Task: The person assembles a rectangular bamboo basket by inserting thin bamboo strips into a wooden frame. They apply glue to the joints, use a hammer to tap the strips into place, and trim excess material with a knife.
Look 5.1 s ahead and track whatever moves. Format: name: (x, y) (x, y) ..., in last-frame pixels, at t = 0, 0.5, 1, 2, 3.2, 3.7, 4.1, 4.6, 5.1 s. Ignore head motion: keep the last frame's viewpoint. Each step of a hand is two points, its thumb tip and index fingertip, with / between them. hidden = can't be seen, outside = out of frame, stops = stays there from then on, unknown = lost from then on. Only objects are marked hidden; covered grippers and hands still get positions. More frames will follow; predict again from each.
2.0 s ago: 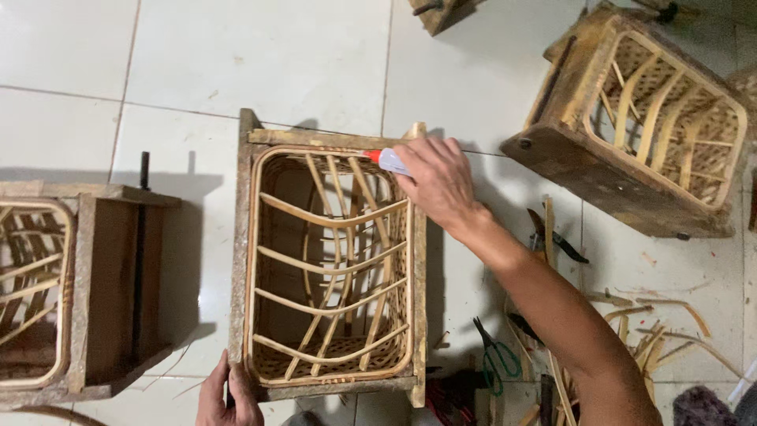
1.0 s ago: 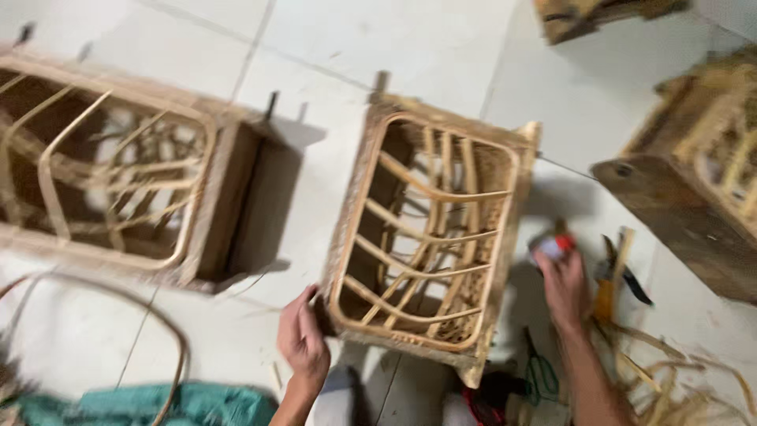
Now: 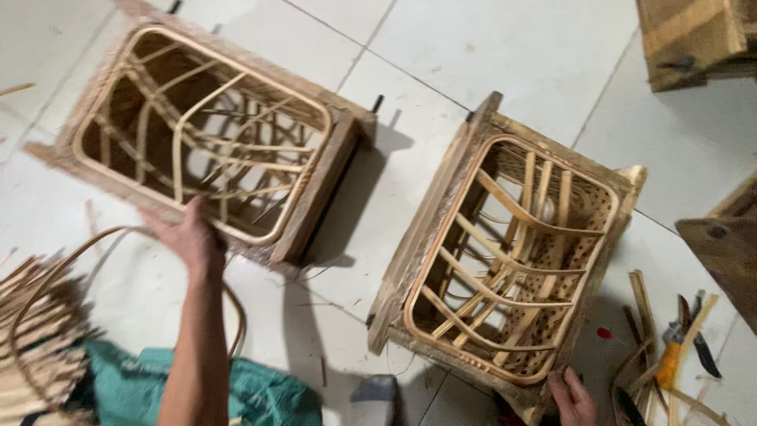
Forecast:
wooden mold with double-braced bamboo basket: (509, 258) (497, 265) (491, 264) (410, 233) (303, 171) (271, 141) (272, 118) (352, 157) (418, 190)
wooden mold with cross-braced bamboo basket: (207, 136) (322, 31) (398, 47) stops
wooden mold with six-strip bamboo basket: (727, 248) (727, 248) (727, 248) (727, 248) (727, 248) (727, 248) (727, 248) (727, 248) outside
left hand: (197, 192)/(131, 197) (292, 31)/(284, 28) (377, 298)/(375, 259) (325, 324)/(316, 300) (162, 236)/(115, 233) (304, 212)/(250, 211) (286, 181)/(236, 184) unknown
right hand: (555, 363)/(555, 356) (546, 364)/(542, 363) (550, 378)/(538, 370) (547, 266)/(554, 249) (401, 274)/(418, 241) (396, 257)/(401, 226) (461, 298)/(466, 265) (706, 315)/outside outside

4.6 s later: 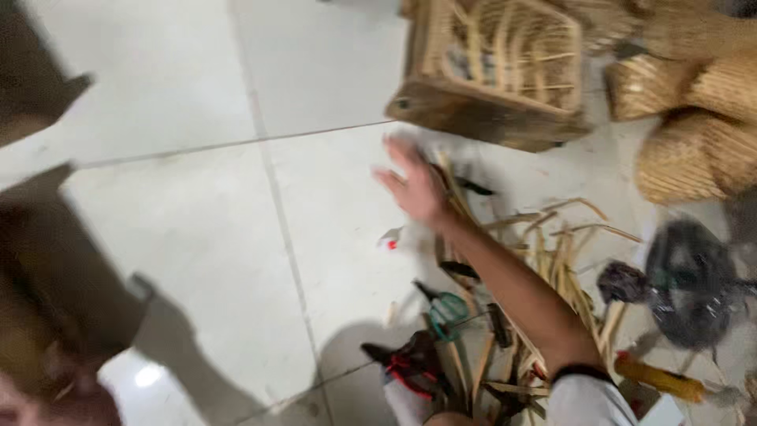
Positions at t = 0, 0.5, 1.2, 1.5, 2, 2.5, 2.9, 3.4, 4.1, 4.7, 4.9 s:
wooden mold with double-braced bamboo basket: outside (67, 268) outside (25, 330) stops
wooden mold with six-strip bamboo basket: (497, 65) (493, 48) (370, 133) (308, 203) (289, 224) (266, 260) (265, 269) (276, 272) (273, 304) stops
small glue bottle with red tip: (389, 240) (389, 240) (389, 240) (389, 240) (389, 240) (454, 224) (459, 221) stops
red-handled pliers: (402, 367) (402, 367) (402, 367) (402, 367) (402, 367) (402, 367) (402, 367) (433, 365) (438, 380) (477, 410) (523, 344)
right hand: (368, 166)/(378, 127) (406, 35)/(431, 35) (312, 242)/(320, 205) (332, 332)/(321, 299) (424, 309)/(432, 275) (444, 224)/(455, 208) (459, 332)/(455, 328) (443, 372)/(445, 352) (441, 386)/(441, 361) (502, 419)/(494, 413) (535, 372)/(527, 370)

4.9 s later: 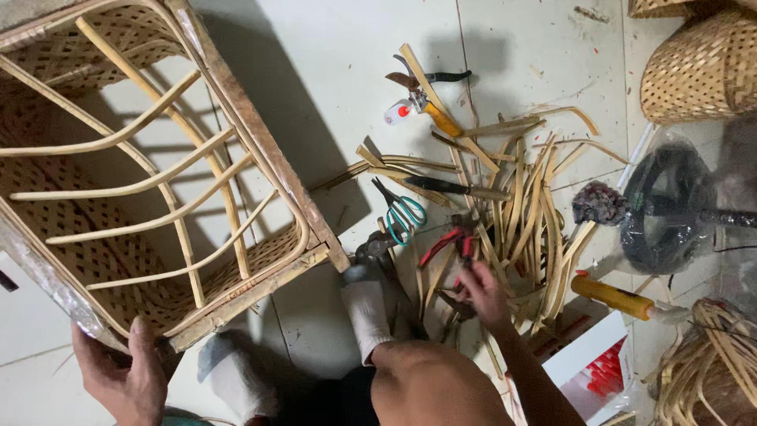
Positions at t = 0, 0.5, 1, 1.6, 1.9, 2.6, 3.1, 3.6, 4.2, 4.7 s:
wooden mold with six-strip bamboo basket: (142, 172) (134, 161) (158, 170) (163, 187) (164, 187) (166, 180) (171, 181) (169, 173) (168, 158) (162, 153)
red-handled pliers: (455, 243) (462, 223) stops
dark metal hammer: (386, 263) (378, 253) (389, 249) (323, 209) (272, 151) (188, 29) outside outside outside outside
left hand: (139, 320)/(91, 306) (229, 321)/(190, 294) (214, 326)/(187, 304) (110, 316)/(91, 295) (112, 306)/(95, 283) (114, 298)/(93, 277) (118, 296)/(96, 281) (108, 281)/(94, 264) (100, 264)/(88, 245) (94, 262)/(81, 243)
right hand: (462, 268)/(456, 267) (369, 275)/(382, 252) (397, 251)/(405, 242) (368, 229)/(361, 212) (325, 172)/(316, 160) (264, 80)/(254, 45) (239, 23)/(232, 4) outside outside outside

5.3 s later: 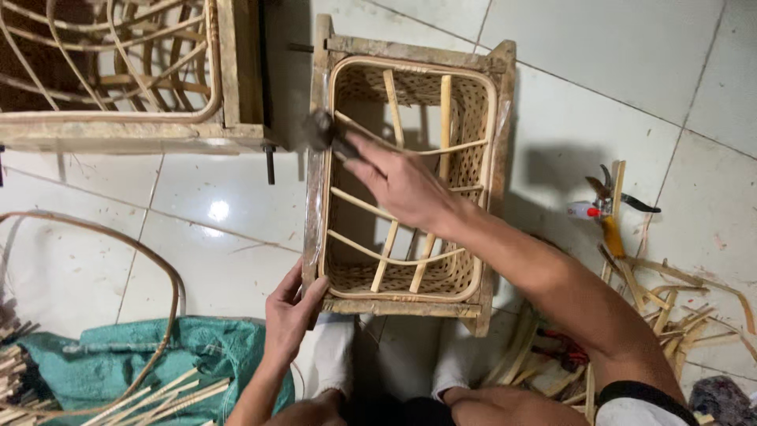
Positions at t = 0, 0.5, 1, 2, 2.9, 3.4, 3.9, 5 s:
wooden mold with six-strip bamboo basket: (408, 180) (403, 183) (404, 182) (401, 205) (394, 217) (410, 226) (403, 223) (381, 186)
dark metal hammer: (328, 135) (329, 57) (348, 52) (447, 344) (480, 317) (498, 363) (480, 353) hidden
left hand: (324, 281)/(310, 259) (319, 272)/(307, 250) (320, 273)/(308, 249) (348, 351)/(341, 314) (358, 348)/(348, 326) (369, 335)/(363, 321) (370, 345)/(359, 325) (342, 90)/(382, 55)
right hand: (357, 166)/(347, 136) (343, 79)/(339, 65) (359, 86)/(355, 77) (466, 384)/(468, 357) (497, 364)/(504, 335) (502, 407)/(516, 387) (477, 386)/(491, 367) (353, 67)/(347, 76)

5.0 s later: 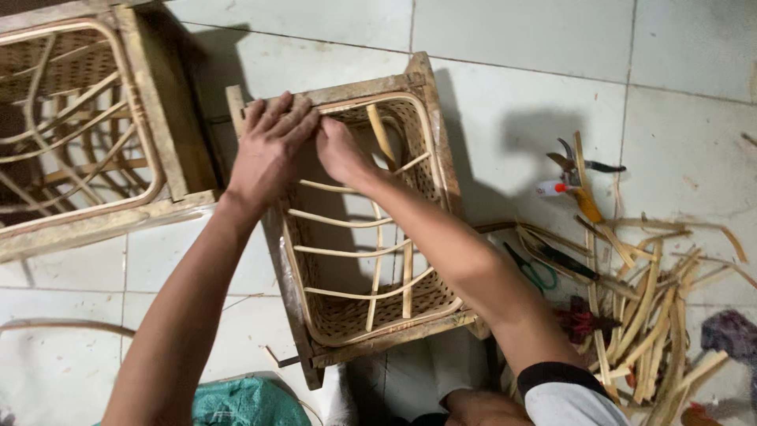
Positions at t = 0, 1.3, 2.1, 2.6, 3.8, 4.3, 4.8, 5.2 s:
wooden mold with six-strip bamboo basket: (361, 219) (379, 208) (355, 219) (333, 218) (370, 194) (369, 193) (368, 199) (371, 204)
small glue bottle with red tip: (551, 188) (551, 188) (551, 188) (548, 193) (371, 106) (365, 101) (377, 97) (381, 100)
left hand: (297, 134)/(329, 90) (302, 273)/(290, 242) (345, 381)/(370, 357) (338, 370)/(349, 355) (297, 176)/(268, 149) (296, 177)/(264, 150) (297, 180)/(266, 155) (299, 184)/(257, 159)
right hand: (302, 109)/(299, 117) (528, 207)/(522, 188) (487, 315)/(487, 276) (579, 191)/(606, 182) (366, 111)/(363, 76) (357, 101)/(348, 67) (367, 93)/(363, 63) (377, 95)/(376, 66)

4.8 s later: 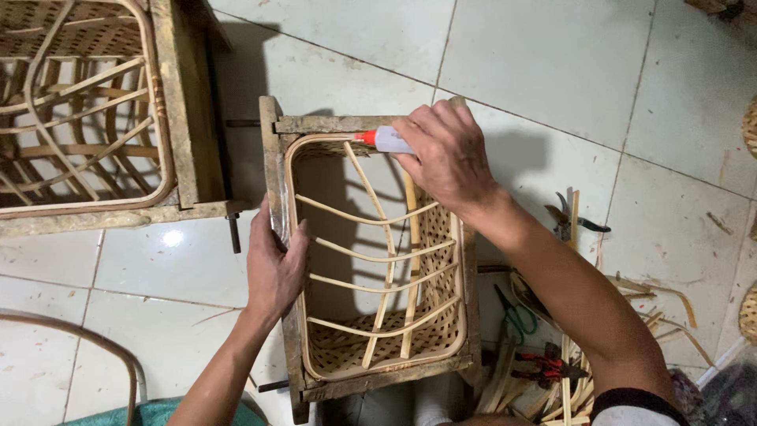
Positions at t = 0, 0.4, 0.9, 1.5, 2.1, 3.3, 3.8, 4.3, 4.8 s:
wooden mold with six-strip bamboo basket: (374, 254) (374, 259) (372, 262) (367, 261) (364, 261) (364, 265) (363, 268) (362, 271) (363, 274)
small glue bottle with red tip: (389, 138) (396, 142) (423, 146) (444, 147) (479, 155) (472, 236) (472, 274) (475, 309) (479, 350)
left hand: (303, 226)/(274, 192) (304, 230)/(263, 194) (303, 231)/(265, 196) (299, 235)/(261, 201) (299, 237)/(267, 199) (301, 241)/(280, 208) (301, 245)/(278, 211) (303, 250)/(283, 219) (306, 278)/(277, 249)
right hand: (391, 151)/(395, 124) (401, 153)/(406, 128) (427, 158)/(432, 134) (448, 160)/(457, 137) (484, 172)/(495, 147) (478, 233)/(471, 244) (479, 277)/(475, 287) (483, 314)/(479, 324) (486, 359)/(483, 366)

